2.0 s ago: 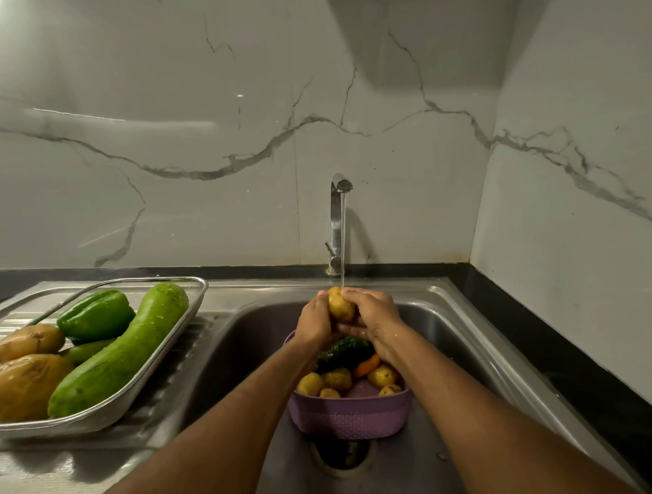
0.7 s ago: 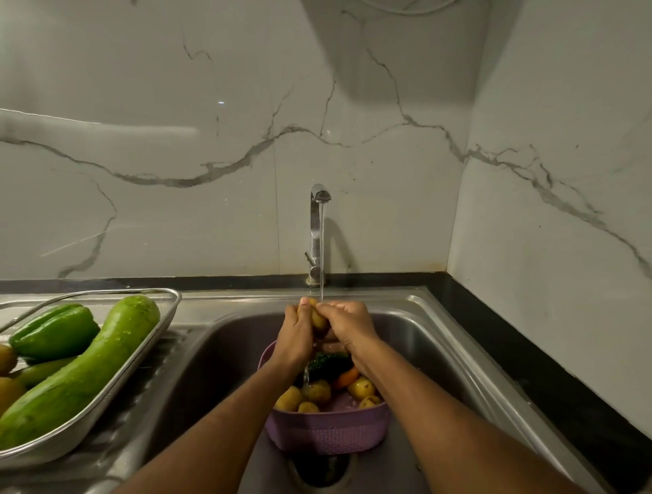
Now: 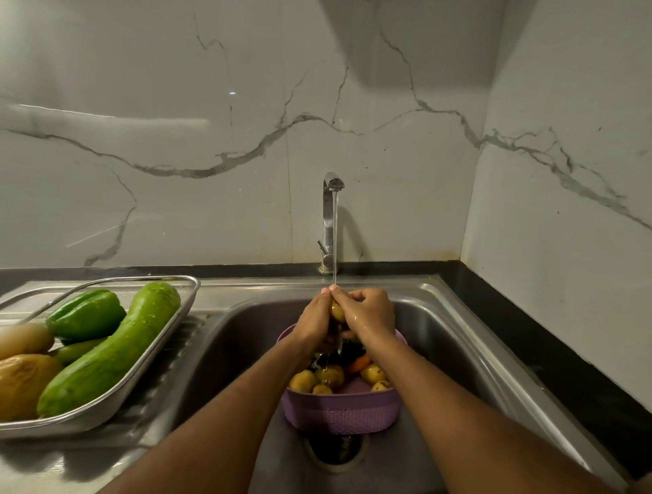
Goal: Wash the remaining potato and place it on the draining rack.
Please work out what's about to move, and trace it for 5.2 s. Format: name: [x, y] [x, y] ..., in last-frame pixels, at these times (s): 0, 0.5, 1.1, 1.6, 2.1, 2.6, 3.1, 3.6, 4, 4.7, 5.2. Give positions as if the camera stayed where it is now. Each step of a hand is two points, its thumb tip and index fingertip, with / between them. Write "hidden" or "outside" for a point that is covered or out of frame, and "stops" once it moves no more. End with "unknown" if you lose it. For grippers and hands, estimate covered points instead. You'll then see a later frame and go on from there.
small yellow potato: [338, 310] [328, 311] [330, 302] [338, 316] [339, 312] [347, 310] [338, 306] [337, 309] [337, 304] [351, 311] [335, 288]
left hand: [327, 287]/[345, 303] [332, 317]/[330, 300] [323, 300]/[327, 289] [332, 305]/[339, 306] [326, 299]/[339, 305] [342, 297]/[343, 299] [348, 305]/[341, 297] [329, 291]/[333, 298] [330, 300]/[342, 298] [343, 302]/[344, 294] [338, 281]/[337, 281]
right hand: [334, 285]/[340, 299] [330, 296]/[334, 292] [329, 309]/[333, 292] [326, 331]/[328, 316] [327, 318]/[333, 318] [336, 318]/[339, 311] [333, 322]/[337, 306] [321, 321]/[327, 303] [343, 305]/[345, 306] [344, 310]/[344, 319] [325, 301]/[332, 289]

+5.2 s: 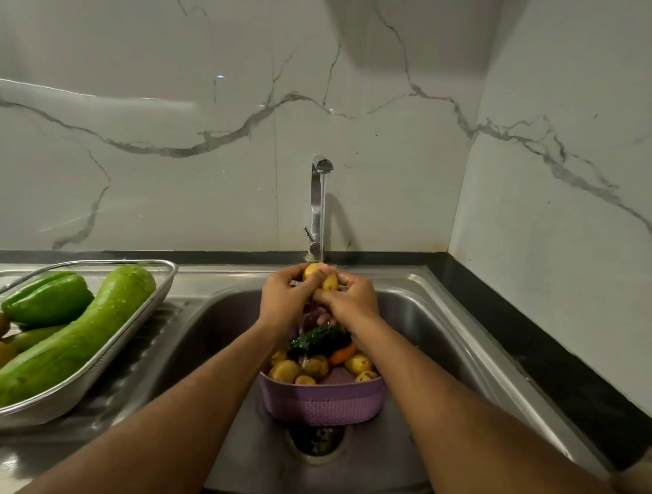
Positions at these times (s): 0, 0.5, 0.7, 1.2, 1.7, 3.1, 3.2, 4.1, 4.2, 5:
small yellow potato: [321, 277] [336, 293] [324, 294] [321, 280] hidden hidden [325, 310] [337, 294] [336, 293] [330, 303]
left hand: [323, 270]/[323, 270] [328, 296]/[328, 307] [322, 284]/[318, 279] [311, 275]/[308, 259] [313, 271]/[321, 297] [317, 281]/[321, 296] [323, 285]/[321, 298] [322, 280]/[332, 312] [319, 281]/[326, 311] [325, 292]/[335, 311]
right hand: [309, 290]/[317, 278] [324, 309]/[340, 275] [320, 307]/[323, 280] [323, 270]/[321, 281] [335, 267]/[328, 298] [332, 283]/[323, 309] [331, 295]/[317, 324] [366, 279]/[353, 296] [359, 282]/[344, 301] [356, 282]/[346, 305]

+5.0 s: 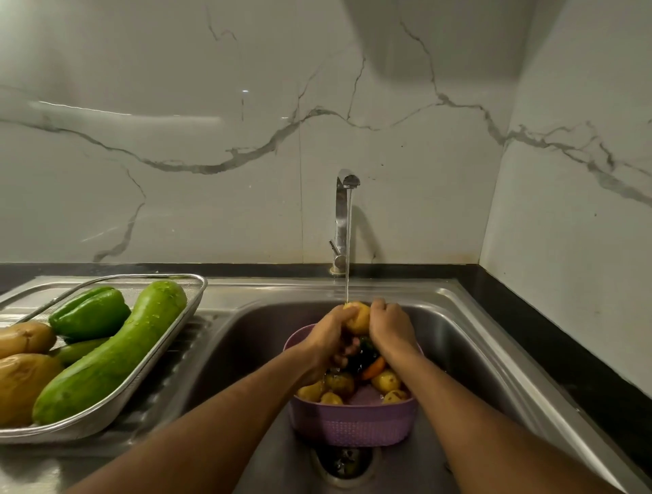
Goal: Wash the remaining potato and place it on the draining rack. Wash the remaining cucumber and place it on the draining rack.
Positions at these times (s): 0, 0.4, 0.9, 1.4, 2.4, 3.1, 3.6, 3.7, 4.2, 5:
small yellow potato: [357, 318] [345, 320] [340, 308] [349, 310] hidden hidden [365, 351] [362, 343] [310, 311] [97, 276]
left hand: [352, 307]/[362, 327] [331, 303]/[351, 316] [329, 288]/[354, 305] [353, 291]/[358, 307] [349, 295]/[353, 313] [357, 334]/[353, 333] [364, 331]/[370, 339] [368, 335]/[370, 332] [317, 325]/[313, 289] [98, 279]/[103, 258]
right hand: [383, 296]/[373, 320] [359, 290]/[358, 327] [345, 294]/[345, 307] [374, 293]/[364, 318] [365, 300]/[359, 329] [360, 332]/[364, 342] [373, 317]/[375, 340] [371, 311]/[372, 337] [362, 336]/[364, 351] [362, 353]/[361, 360]

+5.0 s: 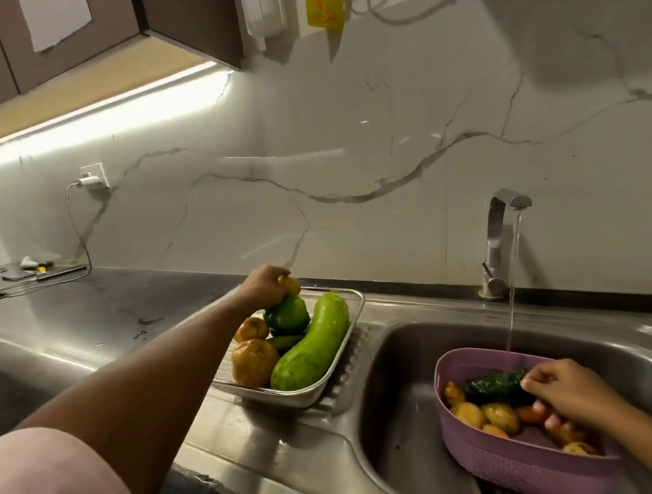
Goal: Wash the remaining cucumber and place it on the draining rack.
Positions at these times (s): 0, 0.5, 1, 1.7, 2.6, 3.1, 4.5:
small dark green cucumber: [499, 388] [499, 388] [519, 386] [510, 355] [499, 346] [513, 358] [506, 351]
left hand: [287, 288]/[288, 273] [400, 280]/[397, 271] [531, 438]/[519, 420] [519, 351]/[538, 366] [523, 354]/[509, 341] [522, 339]/[518, 346] [512, 324]/[517, 339]
right hand: [530, 387]/[529, 396] [541, 376]/[543, 388] [544, 379]/[548, 388] [518, 337]/[513, 327] [499, 318]/[495, 319] [506, 319]/[516, 328] [515, 326]/[518, 328]

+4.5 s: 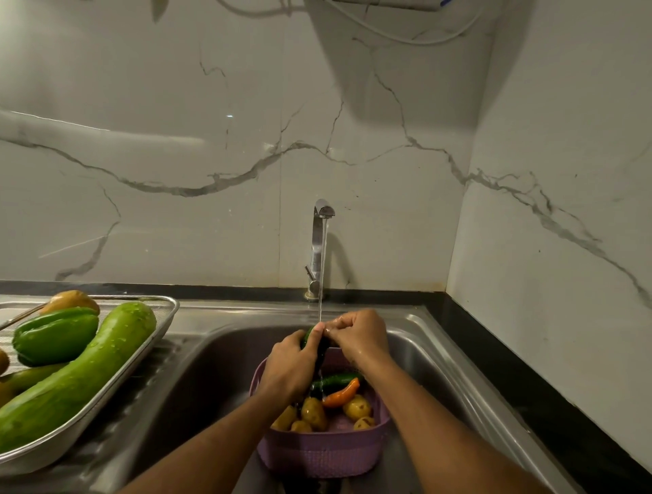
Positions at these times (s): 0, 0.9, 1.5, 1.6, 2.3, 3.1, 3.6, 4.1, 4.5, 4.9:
left hand: [318, 323]/[324, 336] [315, 320]/[322, 328] [314, 319]/[322, 325] [314, 319]/[321, 324] [302, 317]/[324, 329] [300, 320]/[324, 341] [317, 322]/[327, 347] [308, 322]/[327, 331] [307, 327]/[326, 335] [311, 322]/[315, 326]
right hand: [324, 324]/[326, 326] [322, 318]/[321, 315] [317, 317]/[316, 311] [318, 316]/[313, 312] [312, 320]/[308, 322] [321, 307]/[318, 318] [326, 310]/[327, 320] [323, 310]/[314, 326] [323, 322]/[316, 327] [323, 320]/[312, 318]

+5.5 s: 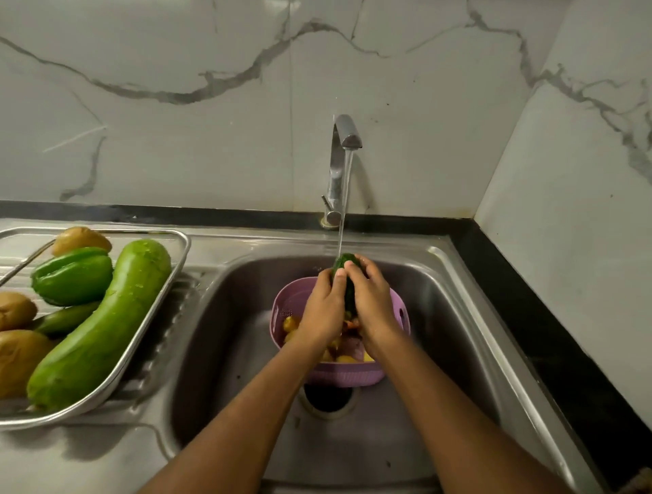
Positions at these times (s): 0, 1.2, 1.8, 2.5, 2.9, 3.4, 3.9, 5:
small dark green cucumber: [347, 282] [332, 285] [330, 289] [325, 288] [336, 287] [344, 297] [344, 295] [334, 276]
left hand: [338, 270]/[346, 267] [315, 281]/[339, 293] [318, 283]/[333, 290] [316, 287]/[339, 299] [320, 275]/[341, 298] [330, 276]/[350, 286] [324, 272]/[350, 292] [336, 276]/[331, 261]
right hand: [348, 264]/[345, 259] [340, 261]/[328, 282] [343, 270]/[329, 282] [336, 275]/[324, 284] [343, 260]/[331, 281] [343, 265]/[326, 285] [350, 262]/[333, 284] [351, 286]/[350, 259]

